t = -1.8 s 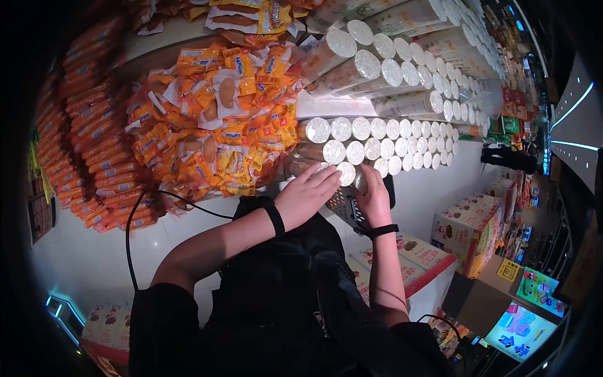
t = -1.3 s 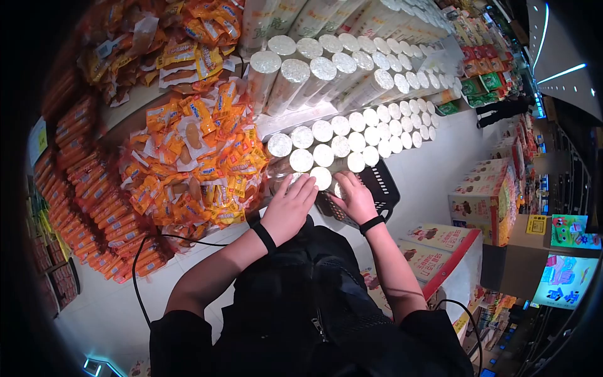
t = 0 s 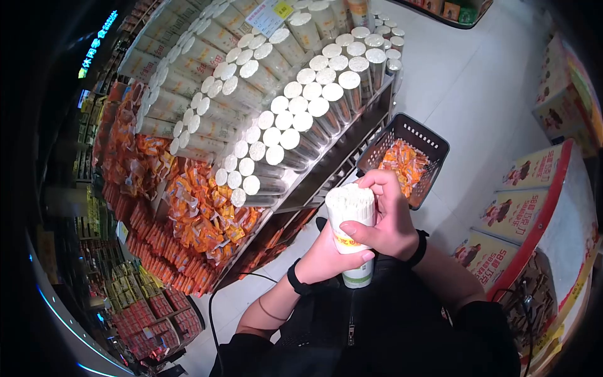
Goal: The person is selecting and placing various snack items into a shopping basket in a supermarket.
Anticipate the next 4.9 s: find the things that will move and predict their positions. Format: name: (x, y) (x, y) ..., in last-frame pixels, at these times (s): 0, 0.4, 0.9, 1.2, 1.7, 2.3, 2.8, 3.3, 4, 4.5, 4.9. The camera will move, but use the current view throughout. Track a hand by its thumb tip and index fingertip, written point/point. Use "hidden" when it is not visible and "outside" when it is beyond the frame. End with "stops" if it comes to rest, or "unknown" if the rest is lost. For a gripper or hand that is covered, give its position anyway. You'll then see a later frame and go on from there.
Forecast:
white cylindrical noodle pack with green label: (353, 236) (353, 230) (343, 230) (343, 229) (346, 237) (349, 239) (355, 239) (353, 243) (351, 245) (343, 248) (337, 249)
left hand: (370, 254)/(363, 202) (323, 194)/(335, 167) (318, 189)/(336, 177) (316, 186)/(337, 176) (324, 203)/(341, 187) (328, 205)/(345, 190) (333, 209)/(348, 189) (333, 214)/(347, 190) (334, 218)/(347, 196) (326, 222)/(340, 199) (320, 224)/(334, 201)
right hand: (341, 228)/(360, 184) (340, 206)/(351, 176) (332, 213)/(341, 184) (331, 210)/(341, 180) (337, 229)/(348, 193) (343, 230)/(351, 196) (345, 231)/(352, 193) (347, 237)/(351, 198) (347, 241)/(351, 204) (339, 245)/(343, 209) (335, 245)/(336, 210)

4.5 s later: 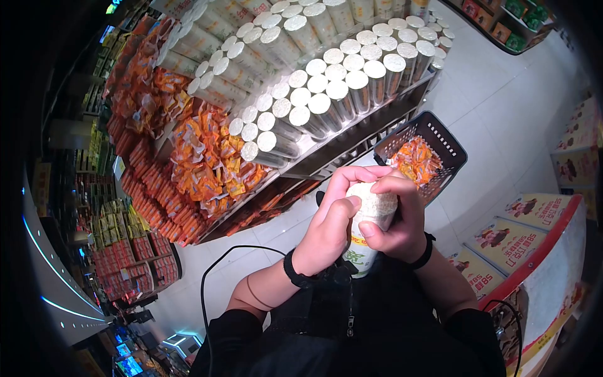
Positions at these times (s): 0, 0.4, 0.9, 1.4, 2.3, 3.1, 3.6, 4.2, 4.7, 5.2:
white cylindrical noodle pack with green label: (365, 230) (359, 230) (350, 229) (344, 226) (348, 223) (321, 204) (269, 131) (284, 136) stops
black plastic shopping basket: (420, 156) (420, 156) (420, 156) (420, 156) (420, 156) (420, 156) (420, 156) (420, 156) (419, 154) (433, 147)
left hand: (355, 198)/(373, 177) (348, 198)/(367, 177) (336, 197)/(356, 177) (328, 198)/(349, 171) (334, 184)/(349, 163) (292, 168)/(308, 160) (246, 177)/(251, 175) (246, 161)/(256, 170) (274, 178)/(275, 187) (387, 170)/(385, 170)
right hand: (361, 225)/(378, 188) (355, 224)/(369, 187) (346, 223)/(356, 188) (337, 221)/(345, 184) (339, 218)/(345, 171) (299, 188)/(315, 147) (255, 142)/(250, 112) (280, 144)/(283, 124) (392, 188)/(404, 189) (418, 170)/(419, 173)

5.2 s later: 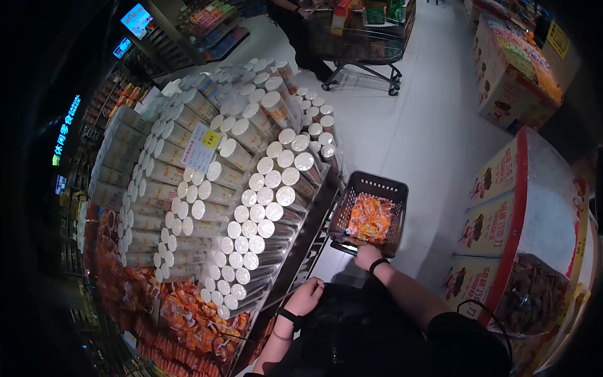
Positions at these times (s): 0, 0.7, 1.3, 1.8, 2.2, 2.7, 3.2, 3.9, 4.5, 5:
black plastic shopping basket: (370, 214) (380, 158) (371, 116) (349, 94) (324, 83) (299, 78) (271, 77) (240, 88) (216, 103) (201, 118)
left hand: (321, 287)/(322, 286) (348, 198)/(347, 198) (377, 116)/(368, 108) (368, 85)/(354, 84) (342, 68)/(329, 68) (309, 55)/(300, 57) (282, 53)/(274, 57) (246, 60)/(240, 65) (221, 72)/(215, 77) (202, 86)/(197, 91)
right hand: (358, 257)/(361, 256) (381, 174)/(386, 173) (384, 116)/(387, 116) (366, 78)/(365, 80) (338, 60)/(338, 62) (307, 52)/(307, 53) (278, 49)/(278, 50) (241, 58)/(242, 60) (215, 71)/(215, 73) (197, 87)/(197, 88)

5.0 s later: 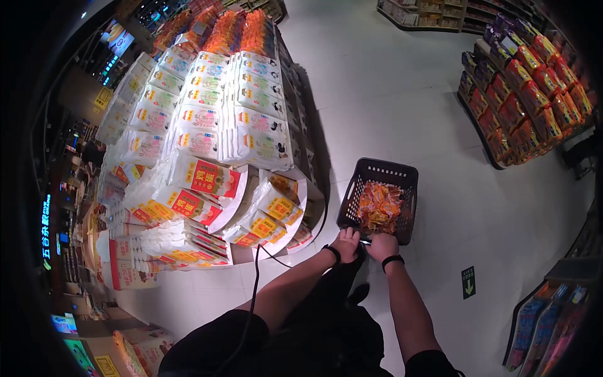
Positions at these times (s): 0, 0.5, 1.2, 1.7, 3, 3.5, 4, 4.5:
black plastic shopping basket: (379, 201) (381, 145) (365, 96) (345, 73) (319, 47) (321, 56) (311, 52) (310, 50)
white and blue noodle bag: hidden (260, 69) (260, 69) (260, 69) (260, 69) (260, 69) (260, 55) (268, 35)
left hand: (354, 254)/(356, 236) (378, 181)/(376, 165) (376, 107)/(369, 97) (355, 72)/(347, 66) (283, 49)/(283, 53) (240, 53)/(236, 54) (249, 45)/(250, 46) (251, 17)/(246, 18)
right hand: (368, 245)/(373, 242) (389, 168)/(392, 167) (381, 95)/(383, 95) (357, 64)/(359, 64) (311, 32)/(314, 33) (321, 42)/(324, 42) (301, 38)/(296, 37) (266, 29)/(261, 33)

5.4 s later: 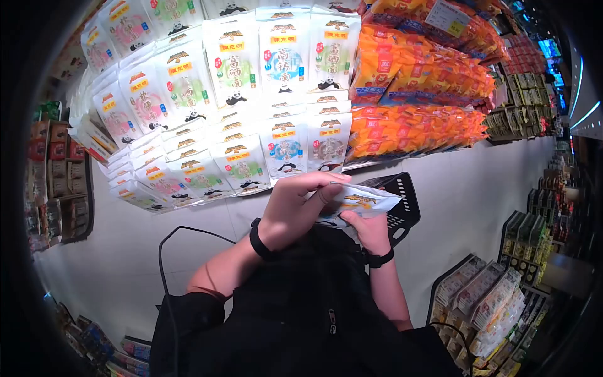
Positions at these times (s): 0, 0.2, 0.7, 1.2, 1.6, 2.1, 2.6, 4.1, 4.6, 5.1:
black plastic shopping basket: (391, 205) (391, 205) (391, 205) (391, 205) (390, 208) (391, 211) (416, 213) (473, 183) (482, 163) (481, 137)
white and blue noodle bag: (358, 203) (352, 204) (317, 167) (290, 160) (286, 156) (286, 156) (286, 156) hidden hidden hidden
left hand: (337, 190)/(345, 184) (318, 193)/(325, 187) (252, 200)/(256, 206) (261, 209)/(260, 211) (282, 202)/(279, 202) (341, 216)/(336, 212) (382, 220)/(376, 213) (423, 189)/(416, 188) (458, 194)/(452, 194) (480, 154)/(477, 155)
right hand: (343, 213)/(346, 195) (339, 211)/(346, 197) (309, 178)/(311, 162) (308, 165)/(318, 147) (365, 227)/(376, 214) (383, 242)/(384, 243) (416, 226)/(414, 228) (486, 203)/(484, 202) (500, 184)/(498, 183) (505, 159)/(503, 158)

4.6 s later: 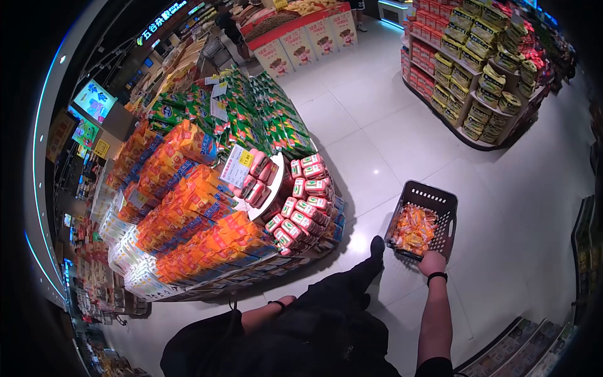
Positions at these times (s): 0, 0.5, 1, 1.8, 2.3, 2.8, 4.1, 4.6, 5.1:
black plastic shopping basket: (421, 222) (421, 169) (407, 125) (360, 86) (336, 77) (310, 65) (241, 82) (224, 92) (205, 113)
left hand: (301, 305)/(299, 304) (354, 233)/(354, 235) (359, 221)/(357, 225) (371, 158)/(371, 163) (331, 123)/(333, 128) (334, 103)/(335, 109) (284, 78)/(287, 82) (269, 74)/(274, 76) (245, 91)/(249, 92)
right hand: (422, 262)/(422, 259) (443, 198)/(442, 199) (434, 138)/(433, 140) (382, 81)/(381, 84) (354, 68)/(355, 70) (323, 57)/(323, 59) (251, 68)/(252, 69) (231, 78)/(231, 80) (211, 97)/(212, 98)

